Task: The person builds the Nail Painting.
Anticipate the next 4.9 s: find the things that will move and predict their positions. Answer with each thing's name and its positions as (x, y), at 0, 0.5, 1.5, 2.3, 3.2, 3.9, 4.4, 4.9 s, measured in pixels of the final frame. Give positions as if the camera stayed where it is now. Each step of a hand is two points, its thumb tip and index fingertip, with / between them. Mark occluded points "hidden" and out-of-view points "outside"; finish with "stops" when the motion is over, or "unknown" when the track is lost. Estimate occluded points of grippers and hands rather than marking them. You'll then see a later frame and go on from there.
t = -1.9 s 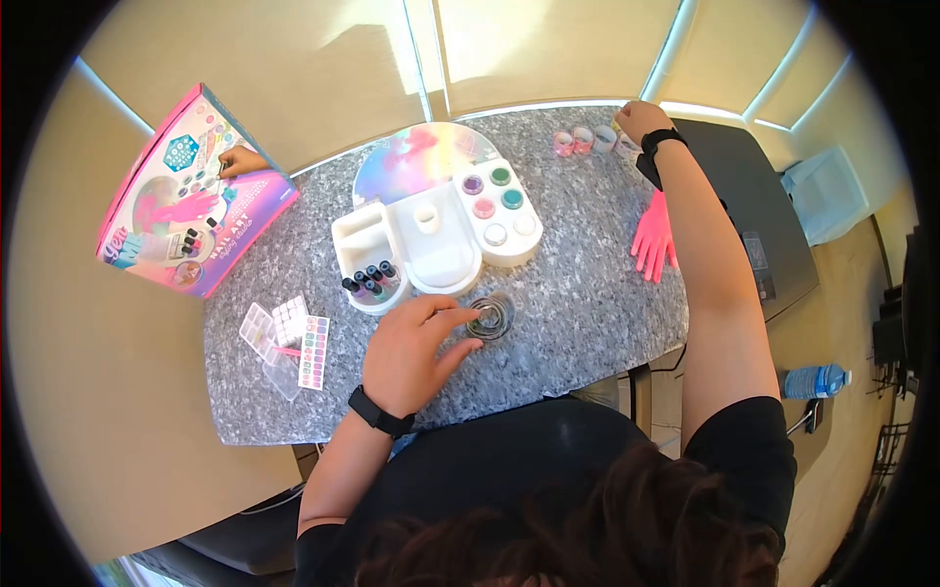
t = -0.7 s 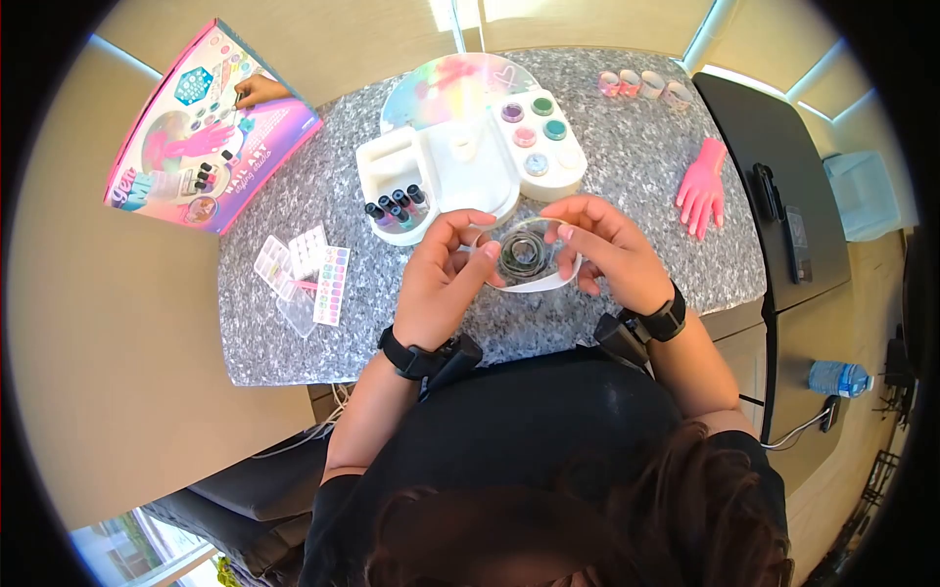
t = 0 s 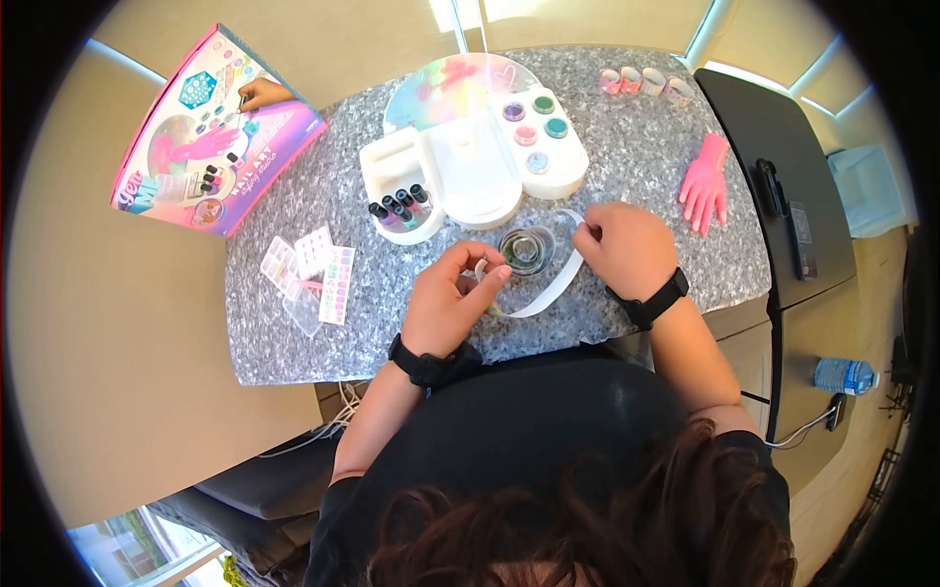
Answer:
green coiled sticker strips: (526, 249) (526, 249) (501, 279) (442, 252) hidden hidden hidden hidden
yellow patterned sticker loop: (532, 273) (510, 269) (500, 274) (454, 255) (365, 178) (376, 180) stops
left hand: (500, 271)/(496, 257) (494, 261)/(491, 241) (500, 271)/(482, 236) (433, 245)/(421, 232) (333, 229)/(330, 212) (337, 236)/(333, 220) (342, 234)/(339, 215) (354, 237)/(354, 216)
right hand: (582, 227)/(594, 233) (521, 237)/(532, 224) (515, 262)/(515, 232) (463, 277)/(448, 231) (386, 182)/(375, 156) (400, 150)/(401, 144) (391, 160)/(403, 164) (629, 78)/(627, 62)

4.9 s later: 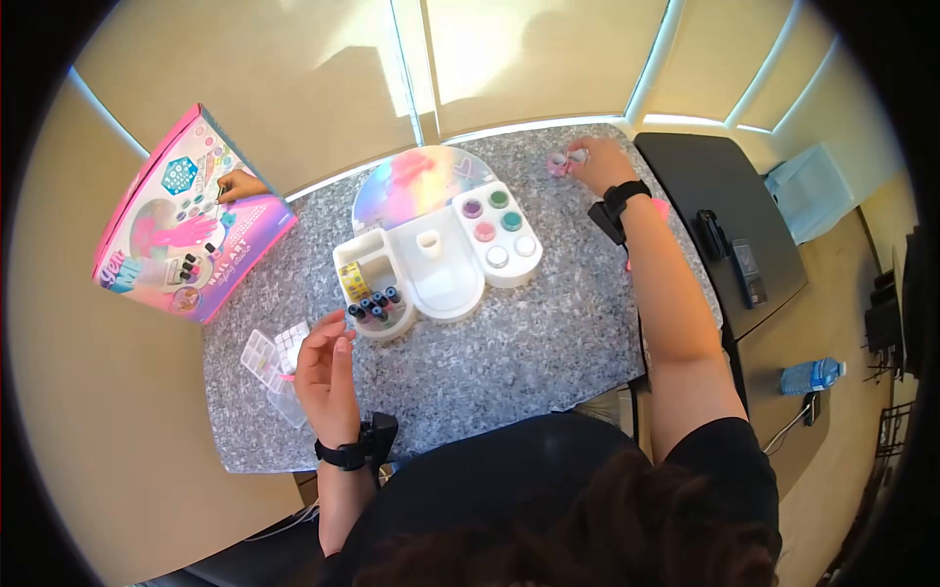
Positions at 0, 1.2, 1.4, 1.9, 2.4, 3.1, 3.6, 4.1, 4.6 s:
pink patterned sticker loop: (558, 164) (516, 351) stops
pink patterned sticker loop: (577, 157) (527, 321) (504, 364) (511, 345) (517, 348) stops
left hand: (339, 338)/(337, 318) (467, 381)/(470, 343) (487, 368)/(498, 330) (504, 358)/(498, 340) (501, 353)/(486, 336) (497, 355)/(471, 323) (489, 351)/(463, 320) (485, 350)/(463, 323) (475, 351)/(456, 327)
right hand: (574, 158)/(572, 141) (543, 331)/(541, 319) (531, 369)/(528, 355) (534, 343)/(532, 322) (535, 334)/(540, 330) (524, 338)/(544, 331) (522, 341)/(538, 328) (522, 341)/(538, 328) (580, 192)/(594, 185)

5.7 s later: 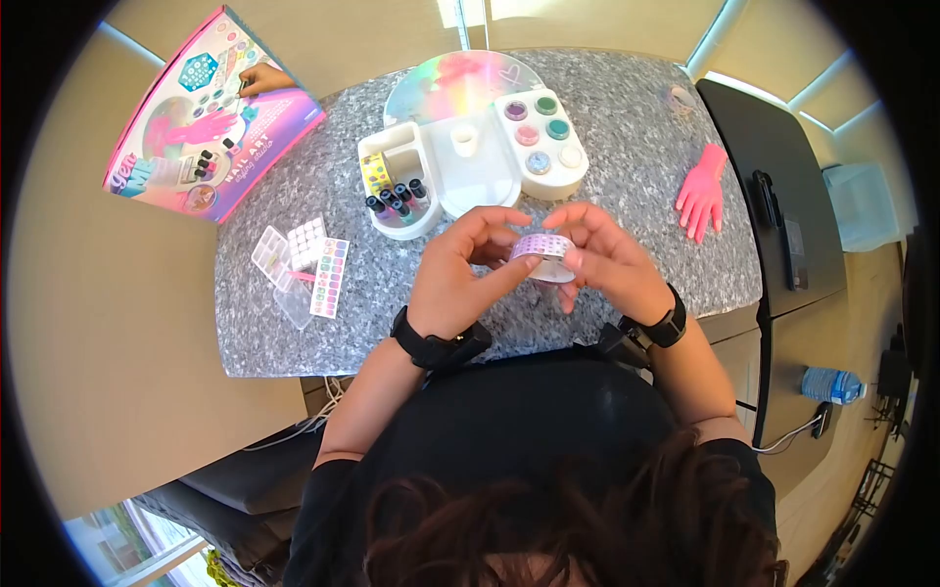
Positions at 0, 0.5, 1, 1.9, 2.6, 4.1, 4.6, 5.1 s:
white patterned sticker loop: (681, 100) (681, 100) (681, 100) (681, 100) (668, 109) (562, 264) (558, 272) (552, 270)
left hand: (523, 257)/(523, 218) (524, 268)/(518, 236) (527, 262)/(519, 238) (533, 264)/(523, 234) (514, 248)/(508, 219) (536, 254)/(529, 246) (537, 256)/(528, 232) (540, 269)/(528, 234)
right hand: (560, 257)/(546, 220) (562, 255)/(566, 228) (577, 247)/(580, 239) (566, 251)/(578, 236) (658, 105)/(665, 107) (591, 246)/(595, 239) (581, 247)/(592, 233) (568, 262)/(571, 231)

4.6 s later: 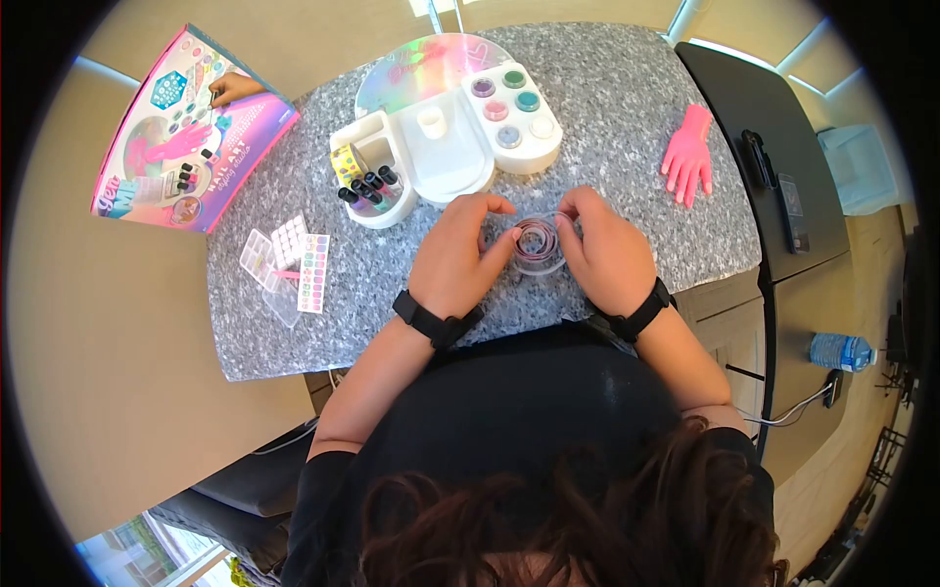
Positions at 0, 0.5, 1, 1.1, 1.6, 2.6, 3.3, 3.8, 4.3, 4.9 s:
pink patterned sticker loop: (536, 239) (531, 243) (502, 255) (496, 261) (431, 216) hidden hidden hidden hidden hidden
pink patterned sticker loop: (536, 241) (531, 245) (502, 255) (497, 261) (432, 216) hidden hidden hidden hidden hidden
purple dotted sticker loop: (536, 241) (531, 245) (502, 257) (499, 262) (435, 215) hidden hidden hidden hidden hidden
white patterned sticker loop: (538, 247) (528, 244) (491, 259) (486, 263) (396, 216) (331, 158) (356, 198) stops
white nail studio organizer tray: (444, 144) (444, 144) (444, 144) (444, 144) (444, 144) (444, 144) (480, 153) (477, 156) (489, 156) (485, 166)
pale pink false nail pack: (258, 257) (258, 257) (258, 257) (258, 257) (258, 257) (258, 257) (255, 257) (253, 258) (236, 244) (279, 160)
left hand: (514, 232)/(503, 208) (519, 245)/(504, 210) (491, 245)/(487, 227) (483, 244)/(478, 229) (417, 216)/(415, 195) (302, 205)/(326, 183) (246, 234)/(249, 222) (272, 275)/(236, 241) (252, 252)/(212, 224) (294, 177)/(262, 142)
right hand: (560, 218)/(571, 204) (547, 235)/(548, 203) (504, 260)/(492, 223) (497, 277)/(478, 225) (454, 226)/(431, 187) (377, 160)/(368, 134) (442, 161)/(435, 157) (543, 186)/(526, 174) (543, 201)/(529, 172) (537, 219)/(522, 193)

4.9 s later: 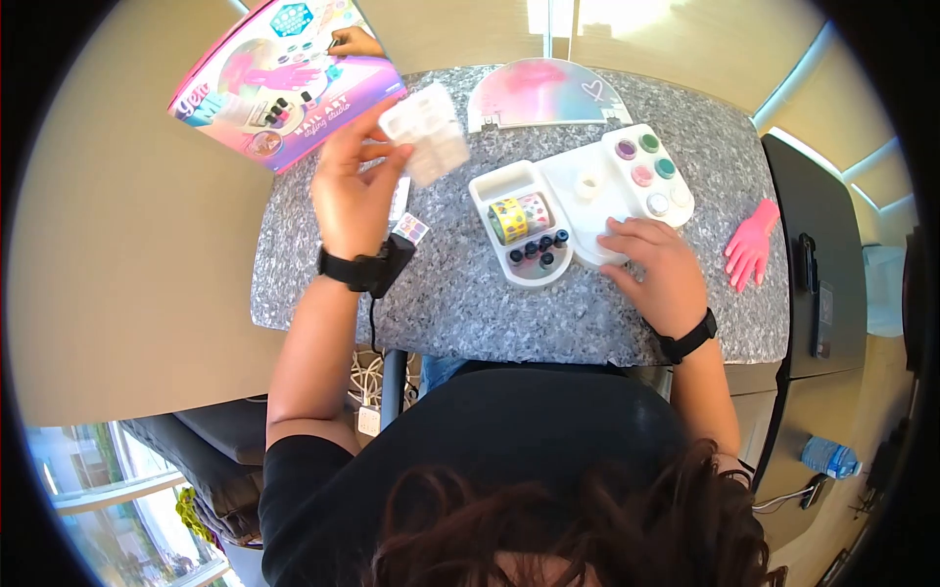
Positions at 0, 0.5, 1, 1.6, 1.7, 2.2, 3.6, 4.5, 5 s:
pale pink false nail pack: (425, 132) (501, 157) (487, 129) stops
white false nail grid pack: (399, 198) (399, 198) (392, 196) (390, 169) (412, 152) (491, 149) stops
clear plastic nail pack: (345, 265) (345, 265) (345, 265) (345, 265) hidden hidden (343, 258) (485, 144) (491, 143)
left hand: (406, 151)/(386, 105) (481, 164)/(478, 129) (397, 185)/(371, 152) (389, 154)/(383, 136) (403, 139)/(398, 119) (461, 141)/(455, 136) (350, 283)/(338, 218) (455, 151)/(456, 134) (437, 165)/(450, 146)
right hand: (614, 265)/(609, 238) (611, 265)/(607, 236) (582, 268)/(583, 242) stops

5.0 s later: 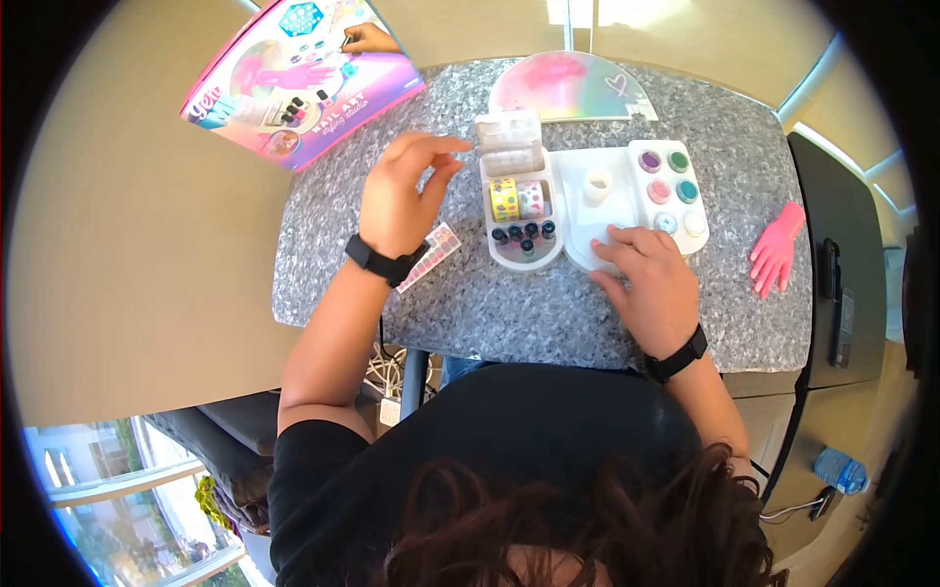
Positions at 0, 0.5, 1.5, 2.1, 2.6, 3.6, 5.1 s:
colorful nail sticker sheet: (429, 257) (426, 248) (425, 133) (494, 163) stops
small pink nail tool: (387, 246) (387, 246) (387, 246) (387, 246) (391, 243) (363, 229) (538, 147)
left hand: (456, 167)/(468, 147) (432, 253)/(430, 207) (414, 140)/(404, 132) (473, 163)/(462, 144) (414, 244)/(401, 217) (401, 199)/(387, 181) (380, 194)/(421, 193)
right hand: (604, 272)/(603, 245) (604, 273)/(602, 244) (605, 273)/(604, 244) (603, 273)/(604, 245) (604, 273)/(603, 244) (550, 169)/(560, 158) (579, 144)/(583, 138)

